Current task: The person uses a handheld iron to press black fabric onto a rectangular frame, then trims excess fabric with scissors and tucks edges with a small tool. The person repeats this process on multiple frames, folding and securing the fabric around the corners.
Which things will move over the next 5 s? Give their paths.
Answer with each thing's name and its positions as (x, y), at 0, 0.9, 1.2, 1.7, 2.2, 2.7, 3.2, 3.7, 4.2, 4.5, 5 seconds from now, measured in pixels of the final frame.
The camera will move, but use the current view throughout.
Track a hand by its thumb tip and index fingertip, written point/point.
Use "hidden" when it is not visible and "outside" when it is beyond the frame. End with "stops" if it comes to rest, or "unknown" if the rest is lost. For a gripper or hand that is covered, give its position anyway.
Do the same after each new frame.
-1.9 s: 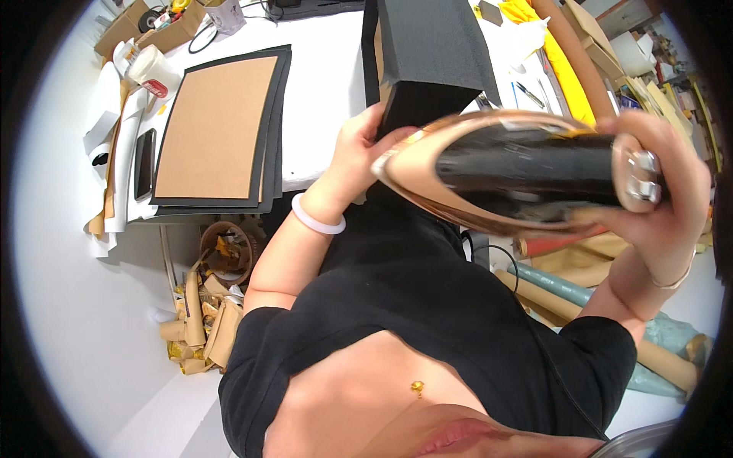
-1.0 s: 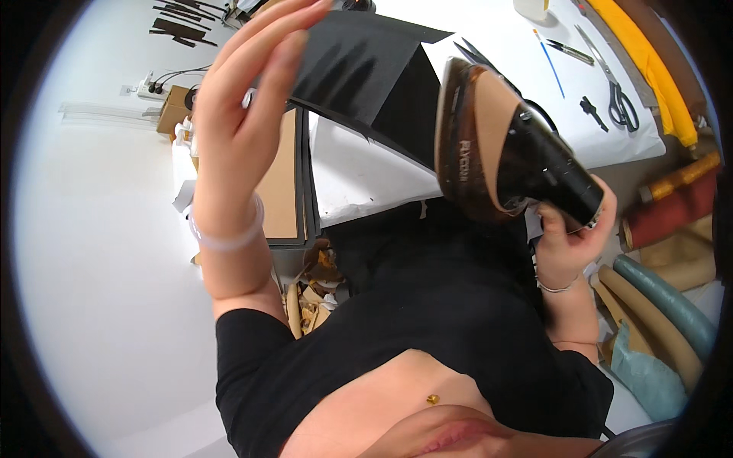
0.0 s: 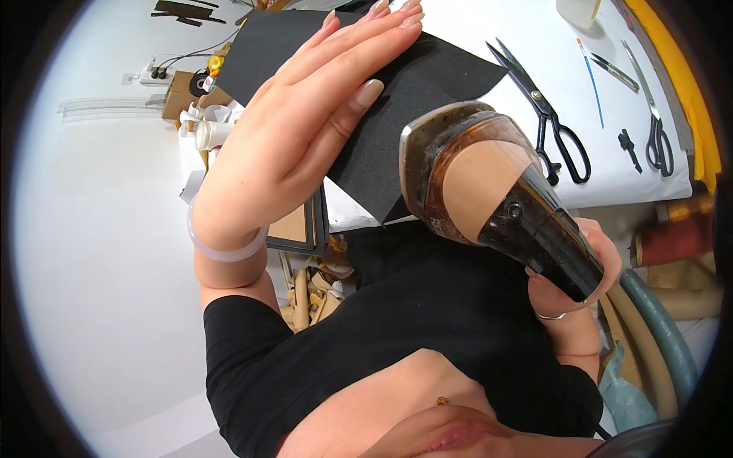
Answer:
black and copper handheld iron: (493, 189) (580, 183) (610, 187) (616, 199) (618, 198) (622, 200) (623, 199) (620, 197) (619, 199) (624, 200) (635, 199)
black fabric-covered rectangular frame: (366, 103) (388, 120) (388, 115) (406, 128) (399, 130) (410, 148) (402, 154) (401, 152) (407, 149) (397, 145) (372, 137)
left hand: (358, 93)/(399, 35) (396, 189)/(401, 64) (393, 148)/(423, 90) (399, 160)/(447, 107) (407, 156)/(442, 111) (413, 150)/(428, 100) (421, 127)/(432, 104) (431, 125)/(442, 97) (433, 122)/(441, 95) (406, 131)/(433, 90) (420, 141)/(445, 124)
right hand: (527, 260)/(567, 227) (595, 257)/(622, 228) (619, 262)/(633, 233) (627, 277)/(621, 253) (629, 275)/(624, 256) (632, 274)/(631, 255) (634, 273)/(634, 253) (625, 276)/(637, 244) (633, 272)/(628, 254) (634, 275)/(628, 255) (648, 278)/(643, 261)

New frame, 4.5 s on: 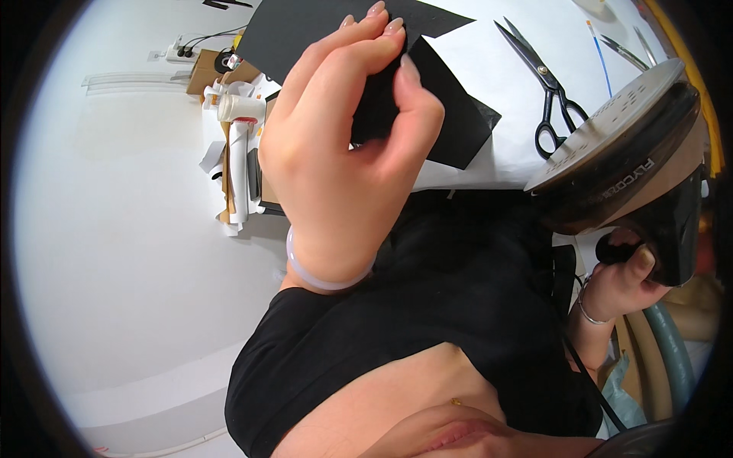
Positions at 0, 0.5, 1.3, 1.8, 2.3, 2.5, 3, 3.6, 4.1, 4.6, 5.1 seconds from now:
black and copper handheld iron: (632, 172) (644, 170) outside (329, 51) (591, 119) (683, 96) (234, 113) (571, 199) (578, 176) (509, 161) (507, 158)
black fabric-covered rectangular frame: (378, 80) (361, 76) (394, 61) (379, 67) (393, 53) (400, 47) (381, 62) (395, 52) (321, 102) (366, 85) (369, 92)
left hand: (391, 73)/(411, 34) (407, 85)/(426, 64) (479, 138)/(464, 110) (470, 141)/(469, 136) (477, 140)/(474, 137) (482, 141)/(479, 139) (473, 138)/(472, 137) (483, 148)/(476, 136) (269, 86)/(296, 45) (358, 61)/(402, 32) (351, 76)/(400, 47)
right hand: (644, 252)/(639, 236) (659, 257)/(654, 243) unknown

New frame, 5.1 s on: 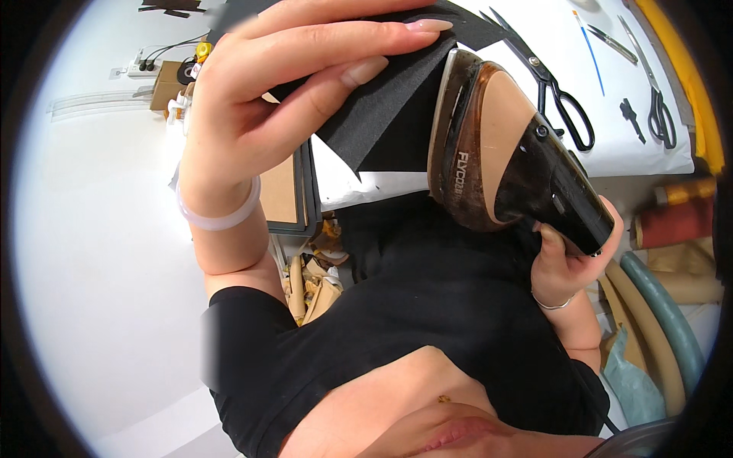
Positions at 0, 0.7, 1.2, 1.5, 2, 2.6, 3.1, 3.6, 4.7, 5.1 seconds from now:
black and copper handheld iron: (506, 155) (502, 164) (504, 162) (505, 159) (500, 171) (505, 161) (552, 168) (693, 95) outside outside
black fabric-covered rectangular frame: (372, 92) (370, 96) (369, 97) (368, 97) (367, 97) (368, 98) (367, 70) (351, 28) (376, 47) (376, 47)
left hand: (349, 72)/(414, 36) (340, 78)/(412, 47) (343, 81)/(412, 55) (341, 82)/(407, 54) (342, 82)/(410, 53) (343, 83)/(408, 52) (439, 189)/(434, 48) (442, 113)/(469, 42) (330, 195)/(336, 192) (341, 186)/(350, 185)
right hand: (525, 230)/(579, 196) (520, 235)/(584, 203) (520, 240)/(587, 204) (524, 236)/(590, 202) (521, 243)/(586, 205) (526, 240)/(590, 202) (559, 243)/(619, 218) unknown

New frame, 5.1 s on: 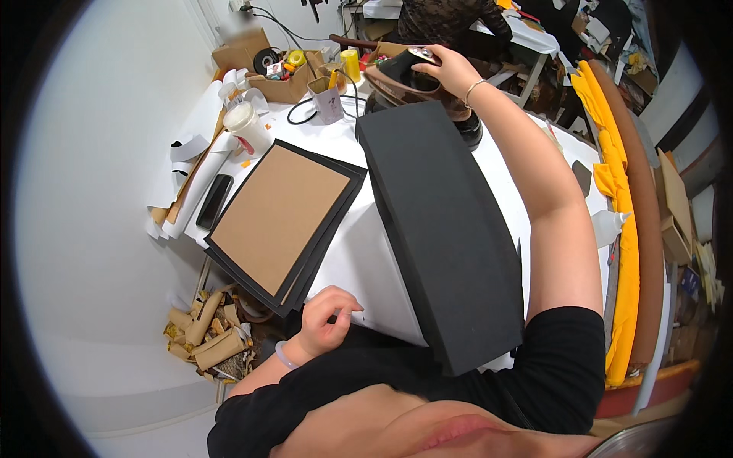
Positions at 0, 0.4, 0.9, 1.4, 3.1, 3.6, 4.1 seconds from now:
black and copper handheld iron: (407, 77) (414, 81) hidden hidden hidden outside hidden
black fabric-covered rectangular frame: (444, 229) (444, 229) (440, 215) (397, 264) (376, 289) (318, 243) (403, 216)
left hand: (348, 306)/(353, 308) (400, 348)/(407, 298) (455, 332)/(464, 313) (358, 402)/(428, 345) outside/(370, 457) outside/(365, 448) (361, 346)/(399, 302)
right hand: (414, 68)/(424, 53) (450, 67)/(459, 52) (608, 257)/(599, 223) (531, 311)/(593, 187) (646, 434)/(658, 203) (651, 324)/(646, 132) (430, 391)/(467, 315)

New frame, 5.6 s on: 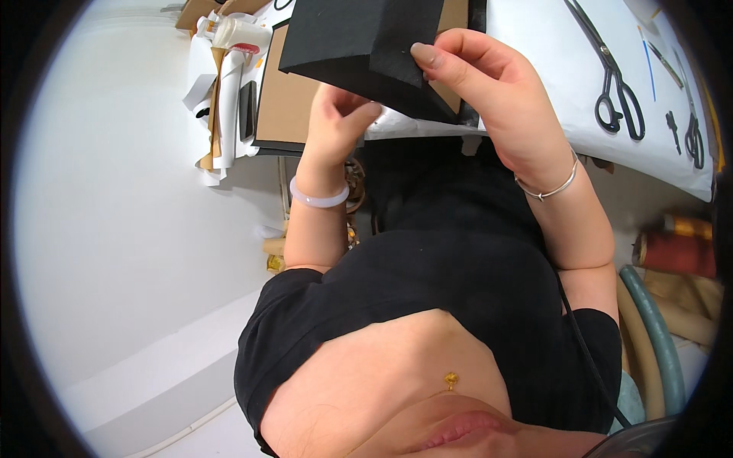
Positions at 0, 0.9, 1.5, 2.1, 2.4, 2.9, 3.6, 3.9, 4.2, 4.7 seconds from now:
black fabric-covered rectangular frame: (384, 52) outside outside outside outside outside outside outside outside outside
left hand: (366, 97)/(362, 61) (369, 76)/(355, 16) (273, 76)/(342, 33) unknown
right hand: (423, 60)/(408, 58) (408, 70)/(409, 78) (420, 108)/(424, 52) (615, 28)/outside unknown

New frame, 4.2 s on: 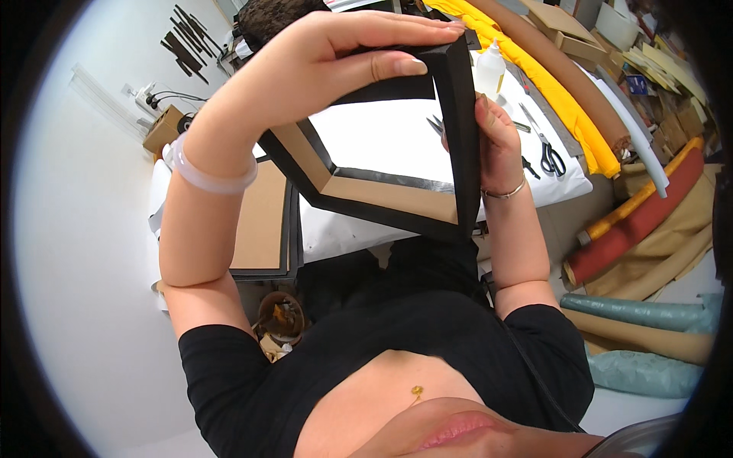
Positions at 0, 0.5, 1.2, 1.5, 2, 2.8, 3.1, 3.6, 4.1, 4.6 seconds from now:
black fabric-covered rectangular frame: (378, 137) (366, 150) (371, 146) (362, 138) (376, 127) (368, 130) (377, 127) (379, 121) (376, 120) (373, 118)
large black tailor's scissors: (438, 128) (438, 128) (438, 128) (438, 128) (469, 161) (461, 166) (452, 148) stops
left hand: (411, 72)/(446, 43) (409, 87)/(451, 31) (343, 92)/(376, 34) (347, 80)/(362, 55) (372, 82)/(383, 61) (350, 86)/(373, 58) (359, 90)/(373, 60) (362, 98)/(379, 62) stops
right hand: (483, 91)/(452, 98) (487, 92)/(446, 95) (504, 91)/(449, 86) (479, 87)/(461, 85) (473, 187)/(486, 173) (468, 215)/(465, 206) (456, 186)/(457, 183) (449, 183)/(454, 175) (446, 187)/(453, 177) (457, 192)/(458, 180)

